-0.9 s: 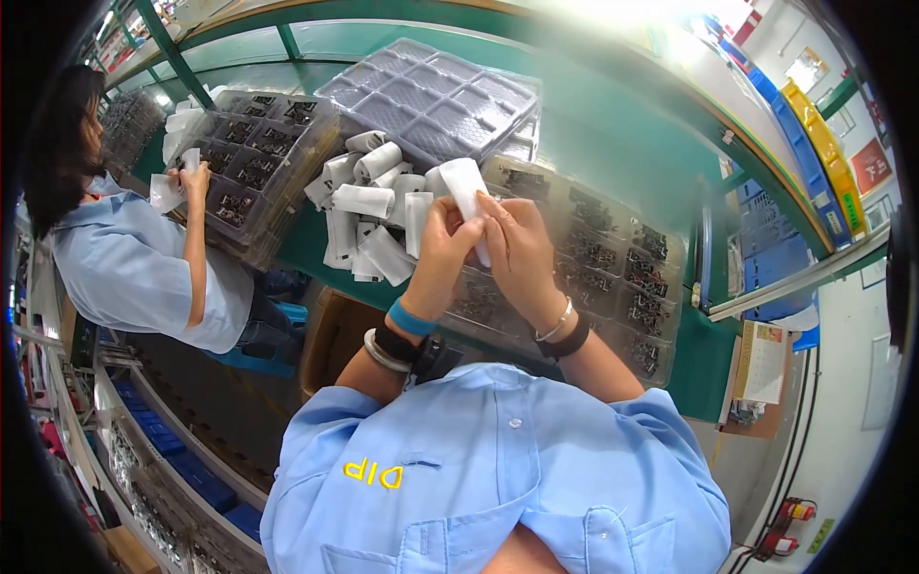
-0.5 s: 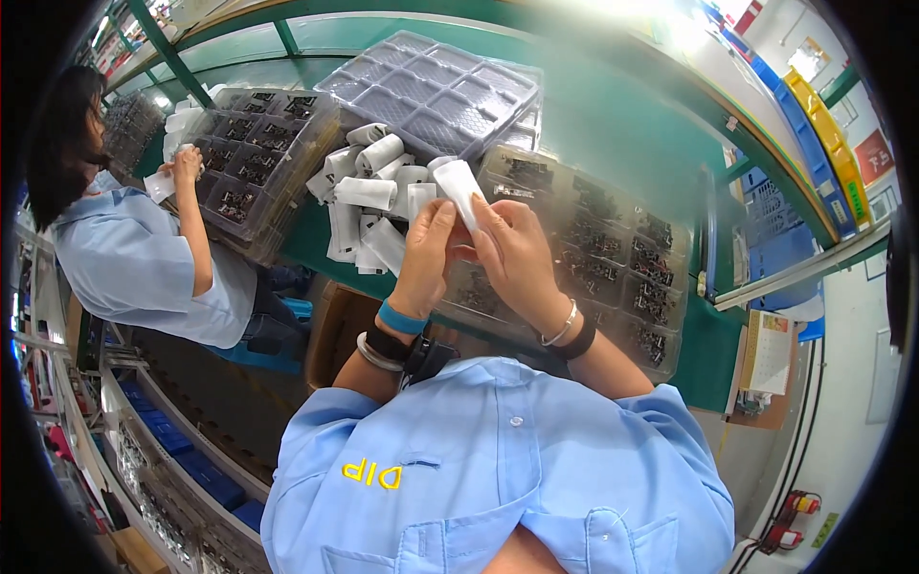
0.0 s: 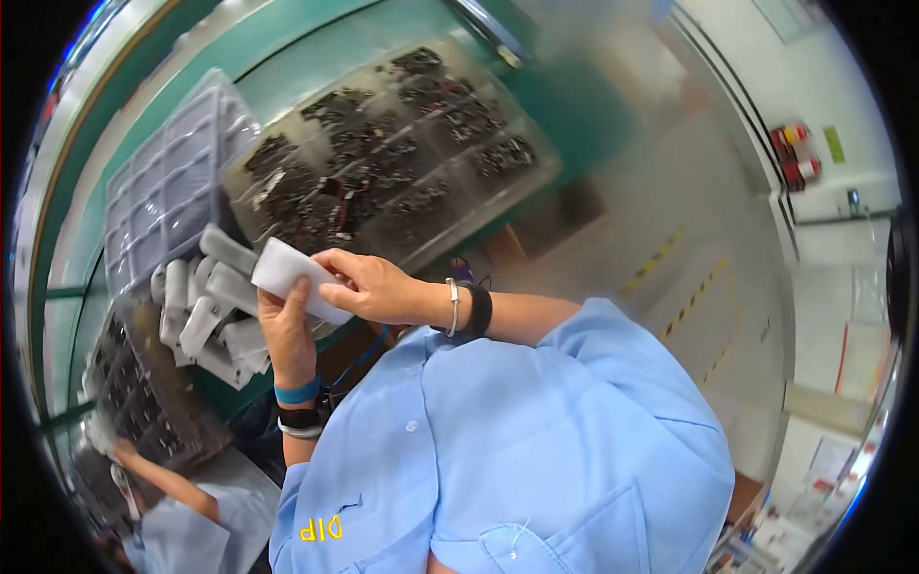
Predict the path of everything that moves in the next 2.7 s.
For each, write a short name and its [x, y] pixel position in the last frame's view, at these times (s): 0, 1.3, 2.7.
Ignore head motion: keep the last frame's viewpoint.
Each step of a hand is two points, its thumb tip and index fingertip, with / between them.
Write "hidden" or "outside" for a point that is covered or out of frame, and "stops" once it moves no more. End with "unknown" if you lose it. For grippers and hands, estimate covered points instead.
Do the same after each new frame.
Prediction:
white foam pouch: [300, 280] [236, 292] [236, 292]
bunch of black circuit boards: [329, 210] [323, 214] [279, 330]
left hand: [303, 279]/[295, 255] [372, 220]/[335, 186] [293, 334]/[288, 317]
right hand: [331, 284]/[315, 263] [478, 195]/[464, 189] [369, 177]/[375, 168]

